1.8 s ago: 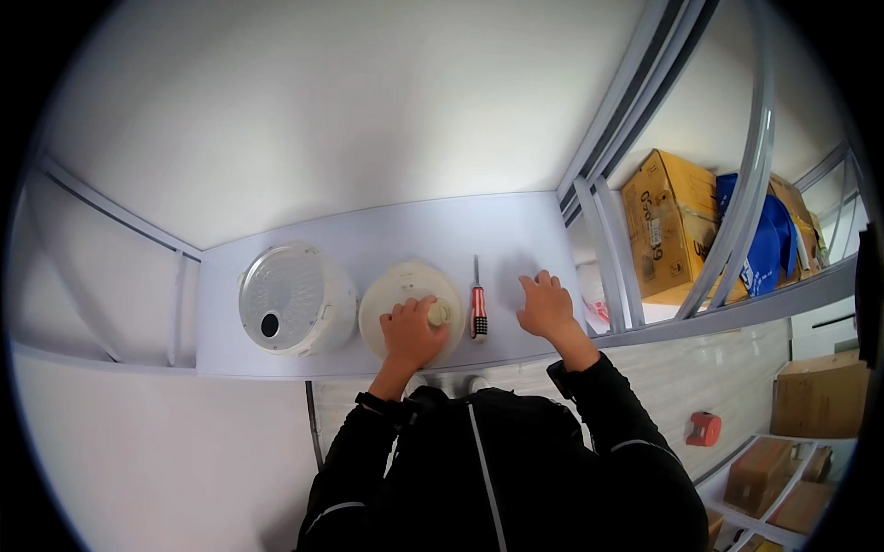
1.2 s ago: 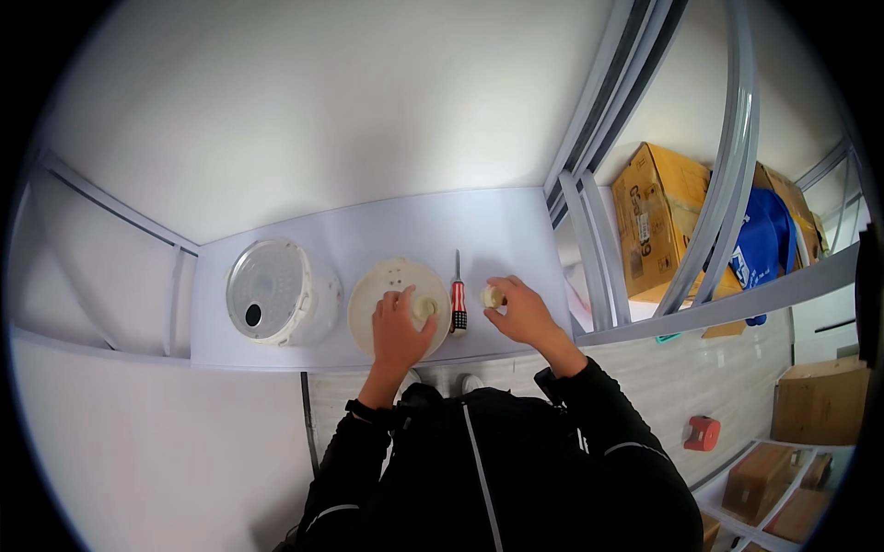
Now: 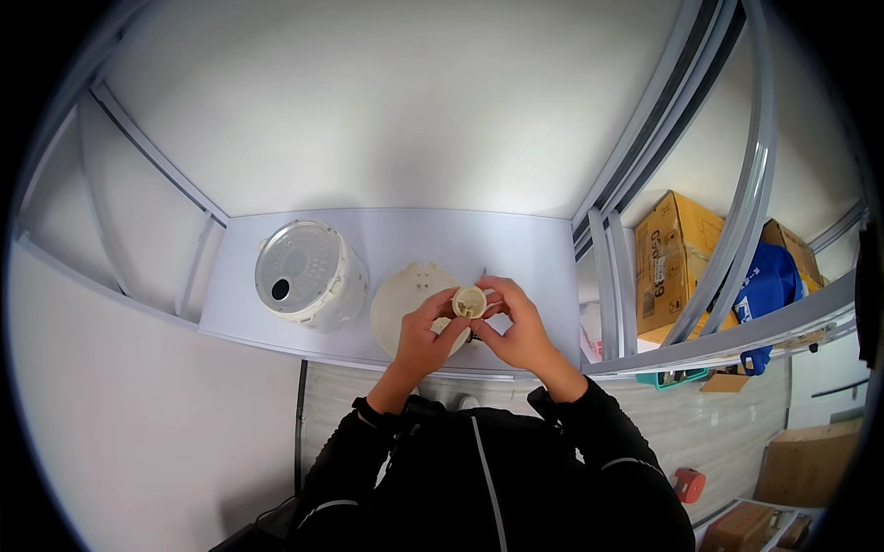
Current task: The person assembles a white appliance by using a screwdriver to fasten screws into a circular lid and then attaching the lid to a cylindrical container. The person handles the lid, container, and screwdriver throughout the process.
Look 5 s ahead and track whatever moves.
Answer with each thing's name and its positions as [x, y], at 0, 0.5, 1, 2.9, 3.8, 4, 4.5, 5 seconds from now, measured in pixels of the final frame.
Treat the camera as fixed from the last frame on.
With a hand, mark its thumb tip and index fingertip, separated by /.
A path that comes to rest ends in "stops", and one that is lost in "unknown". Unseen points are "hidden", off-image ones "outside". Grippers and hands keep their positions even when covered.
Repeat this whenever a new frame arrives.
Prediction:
small cream valve cap: [470, 302] [463, 308] [457, 308] [459, 317] [452, 317] stops
left hand: [465, 319]/[458, 288] [466, 329]/[454, 284] [453, 326]/[449, 285] [453, 347]/[439, 304] [456, 347]/[444, 306] [457, 348]/[444, 306] [455, 348]/[445, 306] [452, 345]/[436, 303]
right hand: [474, 325]/[477, 287] [471, 326]/[469, 297] [462, 327]/[458, 290] [465, 331]/[458, 310] [465, 326]/[449, 311] [466, 327]/[452, 312] [462, 327]/[457, 312] [464, 294]/[472, 279]

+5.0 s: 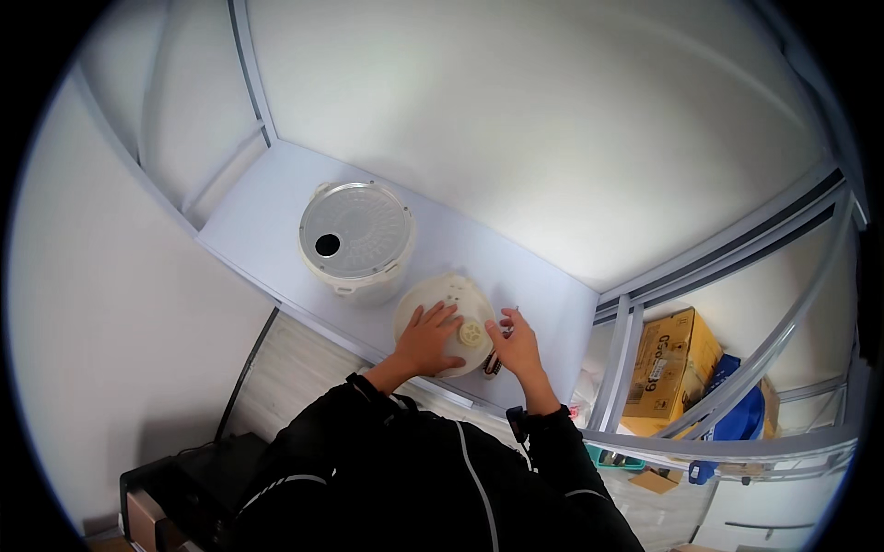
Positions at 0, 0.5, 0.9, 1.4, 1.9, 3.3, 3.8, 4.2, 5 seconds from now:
white round lid cover: [445, 324] [479, 297] [525, 269] [530, 279] [529, 293] [361, 215] [410, 240] stops
small cream valve cap: [471, 334] [500, 307] [511, 292] hidden hidden hidden hidden hidden hidden
left hand: [459, 364]/[459, 318] [468, 335]/[453, 285] [508, 320]/[502, 263] [486, 318]/[485, 261] [464, 287]/[451, 260] [345, 254]/[319, 206] [387, 240]/[396, 186] [383, 241]/[387, 189] [378, 240]/[385, 190]
right hand: [491, 321]/[501, 310] [513, 307]/[526, 287] [504, 320]/[543, 279] [540, 315]/[554, 293] [544, 323]/[570, 292] [426, 224]/[427, 219] [438, 280]/[460, 278] [434, 280]/[470, 280] [422, 279]/[459, 288]

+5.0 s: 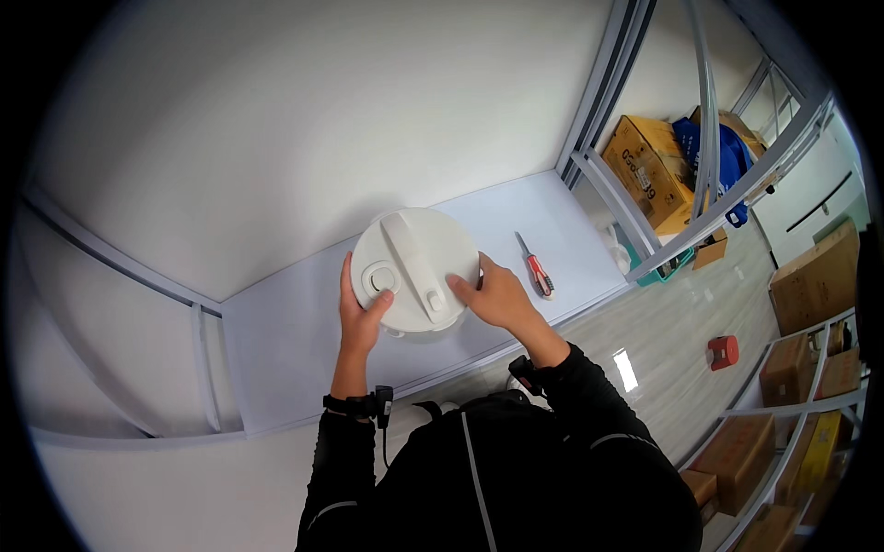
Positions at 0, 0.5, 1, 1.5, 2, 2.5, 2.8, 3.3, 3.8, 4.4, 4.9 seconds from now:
white round lid cover: [416, 269] [418, 272] [419, 273] [420, 274] [421, 275] [421, 274] [420, 274] [420, 274] [418, 276] [420, 300] [416, 299]
white cylindrical cooker body: [417, 298] [417, 298] [417, 298] [417, 298] [417, 298] [417, 298] [417, 298] [417, 298] [421, 306] [422, 322] [409, 321]
left hand: [388, 290]/[351, 253] [393, 293]/[357, 257] [393, 293]/[358, 260] [414, 308]/[354, 273] [417, 312]/[357, 271] [415, 309]/[356, 270] [399, 299]/[355, 272] [402, 301]/[357, 274] [403, 307]/[353, 281] [379, 300]/[368, 259] [417, 349]/[358, 308]
right hand: [450, 282]/[474, 262] [453, 282]/[481, 250] [454, 283]/[479, 251] [456, 283]/[480, 250] [457, 286]/[482, 253] [457, 284]/[482, 250] [457, 283]/[480, 250] [459, 277]/[477, 248] [467, 279]/[480, 256] [474, 314]/[478, 298] [398, 335]/[402, 303]

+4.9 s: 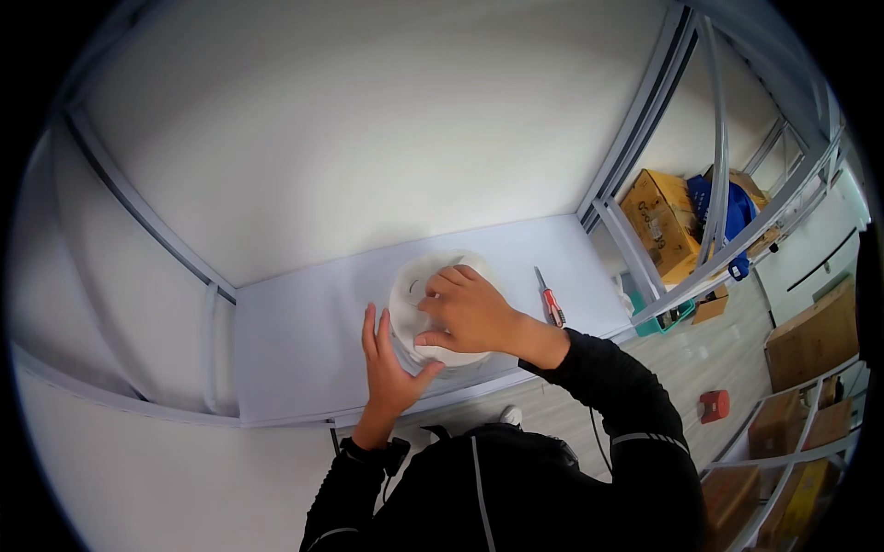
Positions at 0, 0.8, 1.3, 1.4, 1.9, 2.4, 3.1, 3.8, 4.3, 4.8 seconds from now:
white round lid cover: [450, 306] [446, 303] [442, 292] [444, 286] [499, 217] stops
red and black screwdriver: [550, 301] [550, 301] [550, 301] [550, 301] [550, 301] [550, 301] [546, 300] [585, 301] [514, 311] [476, 311]
left hand: [437, 358]/[388, 310] [451, 374]/[387, 301] [443, 373]/[384, 302] [441, 372]/[384, 302] [436, 370]/[389, 299] [433, 370]/[393, 304] [524, 351]/[527, 323] [529, 338]/[530, 324] [445, 343]/[404, 312] [425, 331]/[416, 302]
right hand: [424, 340]/[431, 311] [421, 341]/[437, 320] [419, 315]/[440, 305] [424, 296]/[445, 295] [526, 170]/[490, 194] [551, 194]/[521, 202] [537, 321]/[550, 294] [594, 310]/[592, 291] [526, 326]/[527, 294] [459, 319]/[479, 296]

